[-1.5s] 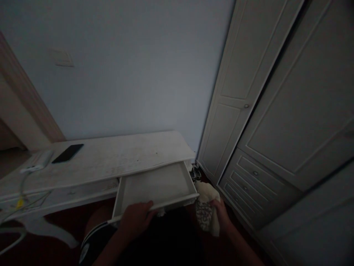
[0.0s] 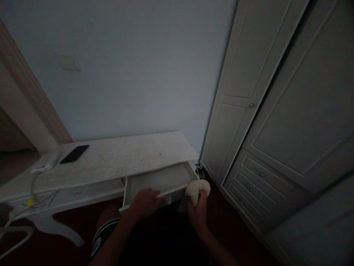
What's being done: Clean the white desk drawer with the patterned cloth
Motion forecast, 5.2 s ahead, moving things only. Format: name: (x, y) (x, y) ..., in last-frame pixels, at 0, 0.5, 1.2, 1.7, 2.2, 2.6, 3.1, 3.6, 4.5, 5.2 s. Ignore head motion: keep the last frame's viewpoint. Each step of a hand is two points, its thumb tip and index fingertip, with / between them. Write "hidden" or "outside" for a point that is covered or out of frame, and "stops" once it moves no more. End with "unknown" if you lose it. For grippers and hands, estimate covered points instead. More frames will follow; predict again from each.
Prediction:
cream patterned cloth: (195, 192) (187, 189) (149, 203) (137, 216) (165, 212) (201, 192) (187, 194) (232, 191) (189, 196) (171, 211)
left hand: (163, 196)/(158, 199) (154, 195)/(151, 195) (149, 186)/(146, 196) (154, 201)/(151, 202) (154, 200)/(151, 200) (153, 200)/(151, 203) (154, 201)/(150, 204) (153, 201)/(150, 203) (155, 199)/(153, 199) (159, 215)/(160, 197)
right hand: (189, 199)/(193, 193) (179, 196)/(187, 188) (128, 220)/(129, 217) (119, 226)/(117, 219) (162, 217)/(161, 216) (202, 193)/(199, 195) (190, 197)/(190, 196) (222, 189)/(226, 187) (183, 195)/(188, 189) (179, 200)/(178, 197)

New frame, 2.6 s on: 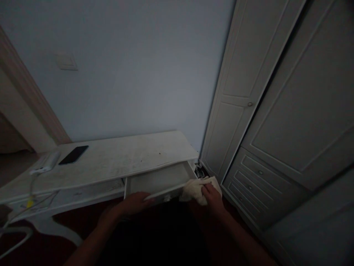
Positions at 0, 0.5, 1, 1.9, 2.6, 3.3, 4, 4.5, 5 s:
cream patterned cloth: (200, 190) (186, 192) (231, 188) (188, 193) (171, 208) (164, 211) (193, 188) (186, 175) (146, 192)
left hand: (153, 198)/(151, 201) (154, 199)/(150, 202) (153, 199)/(150, 201) (155, 197)/(153, 197) (159, 213)/(160, 196) (170, 219)/(167, 208) (165, 218)/(170, 206) (141, 202)/(142, 203) (139, 204)/(138, 198)
right hand: (202, 191)/(199, 192) (190, 195)/(189, 194) (221, 187)/(225, 185) (183, 192)/(188, 187) (179, 198)/(177, 195) (174, 208)/(169, 198) (202, 179)/(196, 175) (177, 184)/(180, 184) (140, 198)/(145, 197)

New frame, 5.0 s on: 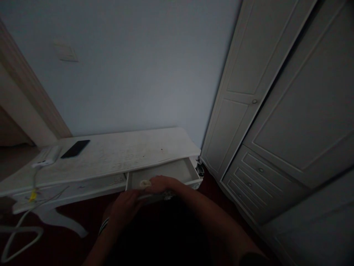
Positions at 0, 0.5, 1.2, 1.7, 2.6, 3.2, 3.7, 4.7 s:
cream patterned cloth: (149, 188) (164, 182) (171, 183) (146, 188) (180, 184) (157, 191) (184, 181) (167, 190)
left hand: (142, 199)/(141, 194) (131, 201)/(124, 205) (130, 201)/(122, 206) (138, 200)/(138, 191) (142, 200)/(139, 189) (139, 198)/(140, 187) (144, 199)/(141, 196) (143, 199)/(139, 194)
right hand: (143, 194)/(147, 192) (159, 189)/(163, 187) (167, 188)/(172, 186) (142, 197)/(151, 191) (178, 201)/(175, 185) (154, 208)/(154, 191) (178, 190)/(180, 182) (168, 206)/(165, 191)

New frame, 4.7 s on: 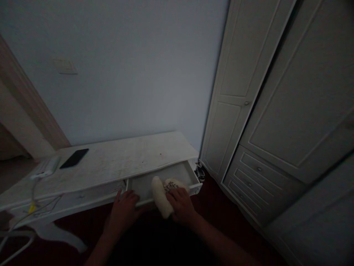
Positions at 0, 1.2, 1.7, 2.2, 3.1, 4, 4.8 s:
white desk drawer: (162, 183) (161, 184) (162, 184) (163, 184) (163, 190) (164, 200) (165, 199)
cream patterned cloth: (167, 194) (198, 191) (179, 205) (148, 223) (192, 209) (170, 194) (148, 187)
left hand: (144, 205)/(139, 201) (164, 201)/(160, 201) (167, 197)/(160, 203) (167, 194)/(162, 203) (162, 211)/(160, 211) (164, 230)/(164, 228) (165, 229)/(166, 228)
right hand: (169, 211)/(165, 196) (197, 205)/(195, 196) (169, 210)/(167, 206) (138, 216)/(129, 219) (199, 200)/(192, 195) (167, 210)/(163, 186) (142, 194)/(142, 177)

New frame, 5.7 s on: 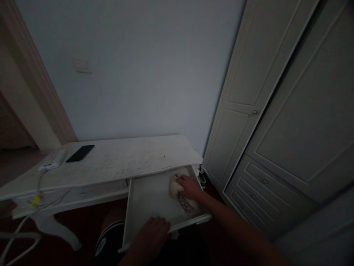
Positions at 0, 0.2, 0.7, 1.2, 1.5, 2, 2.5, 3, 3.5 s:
cream patterned cloth: (183, 192) (175, 183) (147, 192) (154, 204) (172, 204) (183, 194) (167, 184) (153, 205) (178, 194)
right hand: (179, 195)/(175, 181) (173, 182)/(173, 171) (140, 196)/(140, 182) (151, 217)/(142, 218) (171, 215)/(162, 217) (183, 204)/(176, 190) (161, 185)/(163, 173) (150, 215)/(142, 210) (176, 201)/(173, 188)

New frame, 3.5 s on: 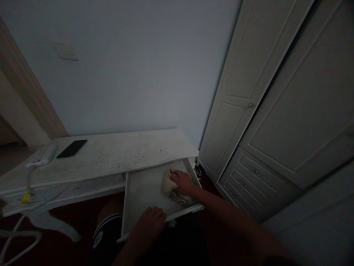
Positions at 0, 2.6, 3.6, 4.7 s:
cream patterned cloth: (175, 186) (129, 188) (124, 206) (129, 193)
left hand: (162, 221)/(165, 219) (133, 195)/(130, 179) (146, 211)/(148, 203) (141, 209)/(148, 198)
right hand: (173, 192)/(170, 180) (170, 224)/(172, 215) stops

